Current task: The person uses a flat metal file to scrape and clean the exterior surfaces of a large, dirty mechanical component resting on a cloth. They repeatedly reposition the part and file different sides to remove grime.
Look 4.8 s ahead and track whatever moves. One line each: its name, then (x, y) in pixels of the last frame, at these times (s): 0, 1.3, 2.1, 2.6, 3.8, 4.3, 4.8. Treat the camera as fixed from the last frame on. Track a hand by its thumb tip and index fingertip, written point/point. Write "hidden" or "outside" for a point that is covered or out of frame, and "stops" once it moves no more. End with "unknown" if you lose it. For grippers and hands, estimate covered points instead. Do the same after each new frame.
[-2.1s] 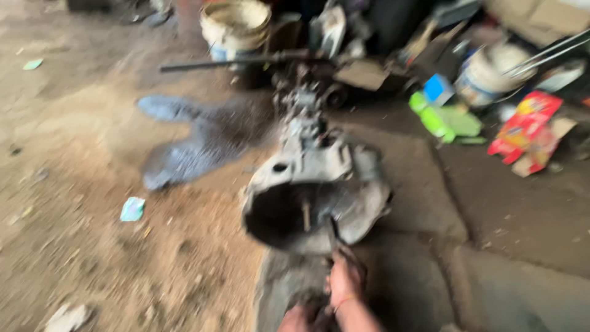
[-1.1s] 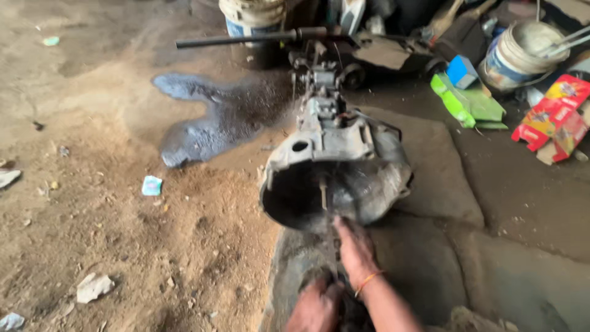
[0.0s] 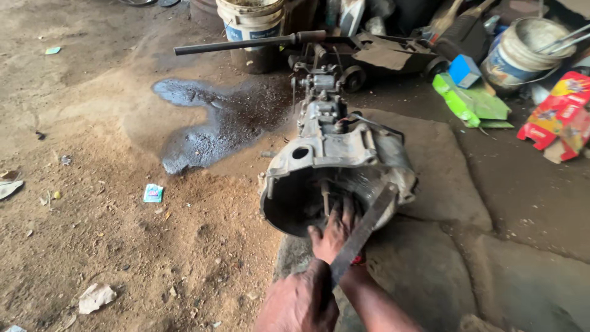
long flat metal file: (360, 235) (356, 235) (349, 227) (341, 232) (330, 222) (407, 259) (432, 165)
dark greasy rag: (343, 205) (337, 206) (366, 210) (305, 207) (343, 226) (456, 309) (456, 309)
left hand: (323, 297)/(325, 270) (323, 294)/(322, 275) (314, 272)/(313, 252) (319, 284)/(313, 235) (306, 274)/(301, 242) (310, 285)/(314, 267) (302, 210)/(277, 170)
right hand: (318, 225)/(338, 199) (314, 223)/(325, 212) (334, 224)/(343, 202) (294, 226)/(303, 206) (324, 248)/(333, 231) (389, 276)/(385, 252) (406, 172)/(418, 157)

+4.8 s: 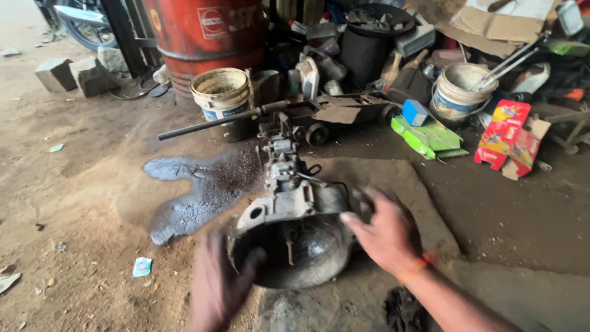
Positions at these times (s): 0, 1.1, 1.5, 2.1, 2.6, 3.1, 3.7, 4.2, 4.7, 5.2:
grey metal gearbox housing: (289, 210) (357, 252) (363, 252) (349, 259) (363, 290) (347, 258) (331, 262) (332, 256) (330, 263) (326, 263)
long flat metal file: (364, 205) hidden hidden hidden outside (406, 173) (375, 177) (323, 276) (310, 286) (317, 301)
left hand: (263, 260)/(238, 228) outside/(353, 305) (264, 242)/(246, 234) (261, 234)/(255, 234) (259, 264)/(247, 272) (263, 216)/(254, 232) (258, 268)/(240, 268) outside/(251, 290) (275, 329)/(252, 291) (274, 331)/(252, 288)
right hand: (342, 214)/(353, 199) (455, 224)/(456, 223) (401, 280)/(415, 265) (411, 261)/(417, 257) (435, 247)/(445, 248) (400, 182)/(408, 181) (377, 189)/(392, 169) (352, 303)/(328, 274) (330, 304)/(325, 291) (331, 313)/(322, 299)

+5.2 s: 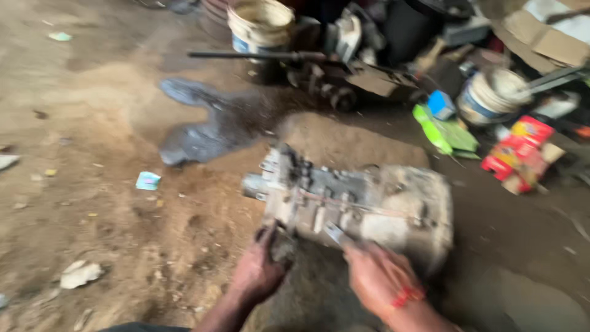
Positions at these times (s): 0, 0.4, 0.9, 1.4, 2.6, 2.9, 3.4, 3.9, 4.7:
long flat metal file: (341, 238) (329, 225) (316, 220) (322, 236) (319, 221) (424, 175) (447, 179) (444, 168) (527, 157)
right hand: (354, 249)/(344, 237) (338, 244)/(335, 231) (328, 239)/(322, 228) (327, 248)/(325, 240) (330, 235)/(324, 223) (430, 204)/(424, 183) (460, 201)/(455, 181) (450, 187)/(449, 181) (436, 160)/(421, 150)

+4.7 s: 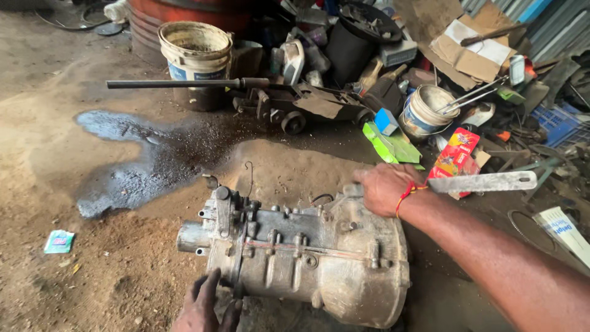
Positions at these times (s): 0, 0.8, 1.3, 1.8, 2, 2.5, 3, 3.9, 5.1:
grey metal gearbox housing: (300, 254) (297, 254) (298, 248) (293, 248) (295, 244) (296, 247) (293, 246) (295, 251) (285, 243)
long flat metal file: (452, 184) (470, 190) (474, 205) (485, 223) (481, 227) (498, 249) (492, 250) (478, 236) (523, 317)
left hand: (242, 300)/(218, 262) (252, 318)/(243, 259) (252, 315)/(244, 258) (249, 315)/(240, 250) (249, 317)/(240, 255) (245, 321)/(238, 259) (246, 320)/(240, 257) (248, 328)/(240, 265) (237, 329)/(233, 262)
right hand: (374, 192)/(360, 182) (375, 206)/(366, 202) (374, 212)/(368, 205) (383, 229)/(377, 215) (381, 222)/(375, 206) (396, 217)/(393, 208) (389, 218)/(393, 215) (379, 207)/(380, 201) (413, 261)/(415, 251)

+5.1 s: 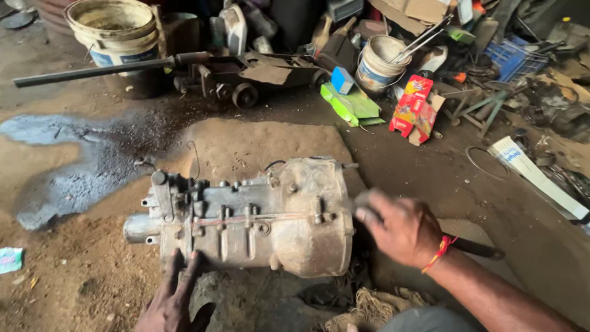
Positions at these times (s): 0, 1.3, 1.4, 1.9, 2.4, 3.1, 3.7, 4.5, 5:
grey metal gearbox housing: (249, 219) (249, 212) (243, 221) (247, 220) (244, 218) (248, 222) (251, 223) (258, 214) (268, 220)
long flat metal file: (461, 245) (468, 238) (454, 239) (477, 262) (448, 231) (439, 203) (437, 211) (331, 179) (333, 181)
left hand: (211, 308)/(197, 247) (204, 302)/(189, 246) (211, 298)/(195, 244) (218, 298)/(196, 252) (218, 301)/(197, 252) (217, 300)/(199, 251) (220, 305)/(199, 252) (254, 281)/(243, 227) (326, 218)/(305, 196)
right hand: (363, 214)/(365, 204) (364, 223)/(366, 212) (361, 228)/(361, 216) (365, 230)/(345, 206) (351, 204)/(338, 194) (344, 187)/(336, 184) (340, 192)/(332, 183) (328, 185)/(324, 174) (335, 187)/(325, 179)

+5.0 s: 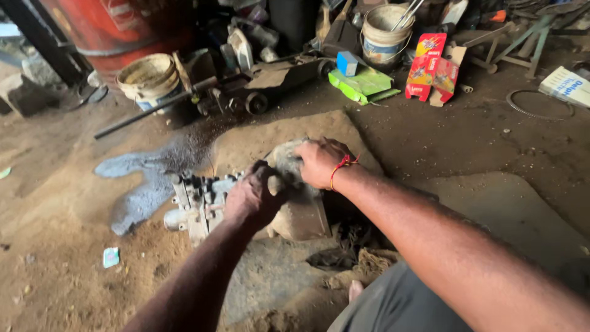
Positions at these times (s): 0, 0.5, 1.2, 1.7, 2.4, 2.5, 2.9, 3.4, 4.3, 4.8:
grey metal gearbox housing: (249, 198) (251, 194) (251, 190) (248, 188) (249, 193) (247, 196) (234, 196) (236, 200) (233, 203) (233, 198)
long flat metal file: (305, 158) (307, 160) (301, 157) (297, 156) (311, 164) (310, 170) (317, 181) (304, 177) (383, 181) (389, 177)
left hand: (294, 192)/(278, 174) (299, 191)/(283, 169) (295, 187)/(273, 150) (295, 186)/(272, 150) (276, 224)/(263, 182) (276, 219)/(261, 180) (284, 223)/(261, 181) (284, 225)/(259, 183) (279, 228)/(256, 186) (281, 224)/(258, 186)
right hand: (306, 164)/(299, 158) (314, 166)/(308, 155) (309, 160)/(305, 152) (310, 162)/(303, 155) (307, 170)/(304, 154) (311, 178)/(304, 158) (333, 196)/(326, 173) (321, 180)/(308, 167) (304, 171)/(298, 163) (306, 165)/(302, 157)

